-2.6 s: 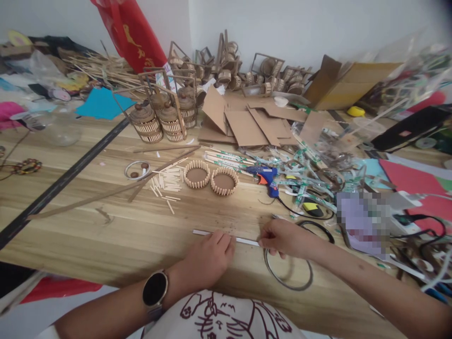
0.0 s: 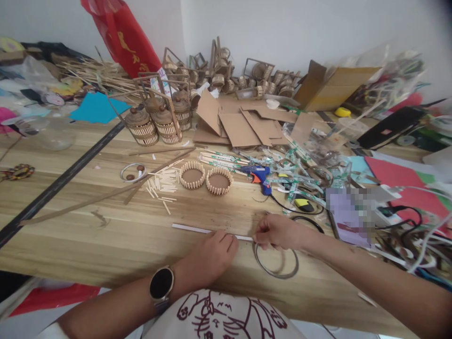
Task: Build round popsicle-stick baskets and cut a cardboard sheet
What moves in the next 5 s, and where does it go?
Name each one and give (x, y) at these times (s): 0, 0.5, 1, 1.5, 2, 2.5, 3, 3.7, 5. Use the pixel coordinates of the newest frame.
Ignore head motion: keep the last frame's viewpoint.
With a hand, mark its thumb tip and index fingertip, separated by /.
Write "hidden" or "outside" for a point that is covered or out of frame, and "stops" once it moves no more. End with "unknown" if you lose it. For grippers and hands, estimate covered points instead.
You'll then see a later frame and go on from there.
thin roll of double-sided tape: (276, 256) (288, 261) (289, 261) (287, 262) (284, 257) (297, 262) (297, 262) (297, 263) hidden
narrow cardboard strip with tape backing: (215, 233) (218, 233) (218, 233) (217, 233) (217, 233) (219, 235) (218, 235) (217, 235) (205, 228)
left hand: (229, 251)/(234, 245) (229, 250)/(238, 238) (230, 251)/(237, 239) (231, 249)/(234, 241) (249, 255)/(248, 253) (248, 257)/(247, 254) (249, 258)/(246, 256) (249, 257)/(246, 256) (246, 237)/(247, 245)
right hand: (255, 240)/(265, 247) (265, 245)/(268, 248) (267, 243)/(270, 250) (265, 240)/(268, 249) (267, 236)/(275, 250) (275, 243)/(282, 252) (275, 242)/(281, 254) (274, 243)/(281, 254) (263, 239)/(260, 247)

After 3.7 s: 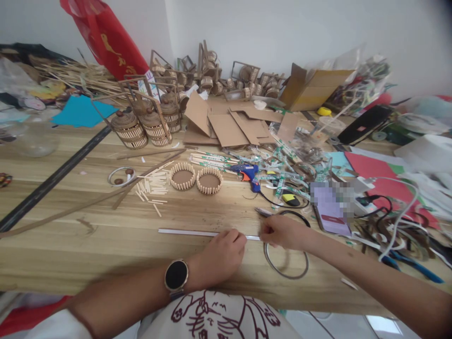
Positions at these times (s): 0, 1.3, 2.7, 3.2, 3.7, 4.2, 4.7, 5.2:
thin roll of double-sided tape: (286, 255) hidden (251, 222) stops
narrow cardboard strip with tape backing: (210, 234) (196, 228) (183, 227) (180, 235) (253, 218) (252, 229) (259, 231) (244, 228)
left hand: (241, 254)/(238, 252) (237, 234)/(237, 242) (224, 218)/(232, 223) (226, 227)/(240, 209) (198, 222)/(198, 237) (217, 228)/(216, 242) (216, 209)/(216, 218) (220, 221)/(223, 226)
right hand: (264, 238)/(271, 248) (252, 234)/(250, 243) (239, 230)/(243, 224) (236, 218)/(237, 229) (306, 210)/(306, 217) (284, 213)/(283, 201) (243, 224)/(256, 251) (228, 220)/(225, 229)

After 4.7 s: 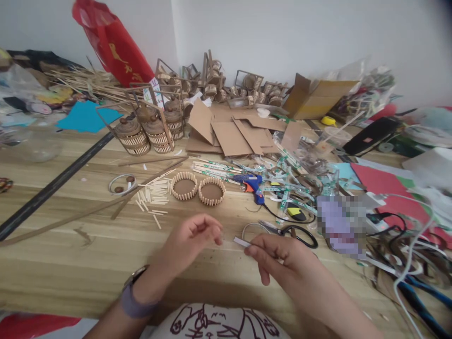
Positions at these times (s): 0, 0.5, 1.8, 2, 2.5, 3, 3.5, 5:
narrow cardboard strip with tape backing: (265, 253) (249, 248) (248, 242) (243, 240) (242, 245) (267, 234) (267, 232) (230, 242)
left hand: (220, 227)/(218, 234) (223, 239)/(226, 244) (220, 238)/(220, 241) (221, 238)/(221, 242) (222, 242)/(226, 249) (220, 246)/(226, 251) (219, 241)/(221, 245) (193, 230)/(193, 222)
right hand: (248, 244)/(262, 276) (232, 239)/(228, 248) (238, 234)/(233, 232) (237, 236)/(229, 236) (236, 240)/(226, 239) (239, 237)/(236, 240) (242, 229)/(246, 229) (287, 236)/(287, 230)

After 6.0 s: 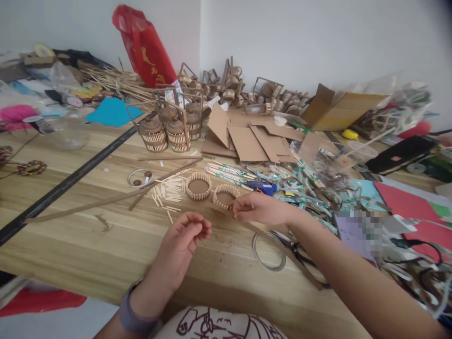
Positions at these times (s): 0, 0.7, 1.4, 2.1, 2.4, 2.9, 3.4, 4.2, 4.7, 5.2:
narrow cardboard strip with tape backing: (284, 242) (319, 281) (275, 272) (274, 275) (273, 276) (269, 283) (272, 282) (264, 275) (264, 274) (259, 269)
round stick basket with cardboard base: (226, 198) (229, 252) (238, 282) (239, 289) (241, 291) (248, 303) (244, 299) (230, 271) (228, 265) (223, 263)
left hand: (205, 223)/(201, 221) (242, 266)/(234, 270) (251, 314)/(237, 290) (250, 292)/(234, 299) (245, 290)/(233, 303) (262, 309)/(235, 327) (260, 307)/(228, 319) (237, 278)/(224, 298) (233, 271)/(223, 291) (234, 270)/(227, 290)
right hand: (237, 220)/(241, 224) (277, 259)/(285, 265) (288, 279)/(290, 278) (288, 280)/(286, 281) (287, 279)/(285, 281) (278, 276)/(280, 285) (274, 277)/(285, 288) (269, 274)/(274, 282) (269, 273)/(273, 281) (265, 268)/(268, 276)

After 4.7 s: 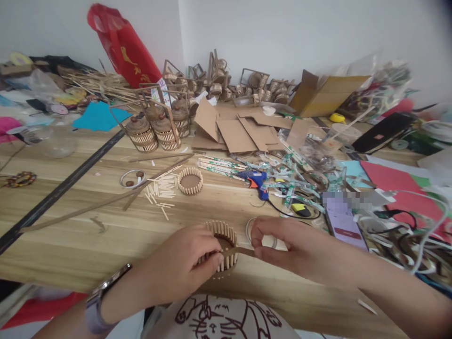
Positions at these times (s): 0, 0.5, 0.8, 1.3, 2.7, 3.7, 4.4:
narrow cardboard strip with tape backing: (251, 252) (247, 249) (242, 248) (251, 254) (273, 243) (316, 237) (309, 241)
round stick basket with cardboard base: (218, 249) (213, 247) (219, 257) (224, 266) (233, 256) (230, 253) (225, 245)
left hand: (222, 253)/(214, 272) (223, 252)/(218, 271) (227, 261)/(215, 282) (229, 273)/(210, 293) (232, 267)/(224, 281) (239, 268)/(235, 276) (231, 254)/(225, 264)
right hand: (255, 251)/(260, 258) (253, 248)/(257, 255) (245, 240)/(249, 246) (248, 216)/(243, 224) (246, 266)/(249, 259) (239, 261)/(237, 259) (245, 242)/(239, 240)

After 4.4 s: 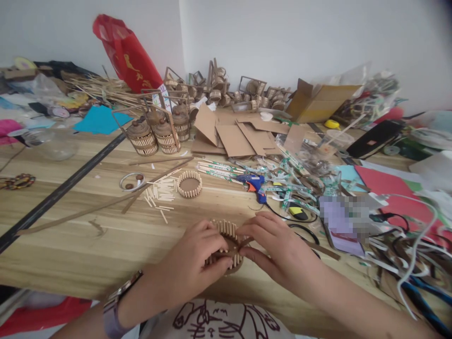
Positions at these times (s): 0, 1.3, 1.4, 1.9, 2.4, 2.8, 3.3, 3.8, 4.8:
narrow cardboard strip with tape backing: (305, 242) (246, 257) (246, 261) (250, 247) (243, 247) (243, 245) (306, 244) (310, 249) (239, 245)
round stick basket with cardboard base: (224, 247) (221, 238) (220, 239) (223, 245) (226, 247) (224, 247) (225, 248) (228, 244) (226, 242)
left hand: (230, 256)/(223, 266) (235, 253)/(230, 258) (231, 254)/(227, 260) (236, 261)/(231, 265) (240, 266)/(232, 270) (238, 257)/(230, 271) (238, 262)/(231, 274) (233, 259)/(231, 264) (233, 256)/(233, 270)
right hand: (243, 244)/(237, 242) (247, 256)/(240, 256) (246, 259)/(239, 259) (243, 246)/(233, 243) (240, 243)/(235, 251) (241, 242)/(229, 247) (246, 244)/(235, 252) (246, 245)/(240, 257) (246, 244)/(237, 251)

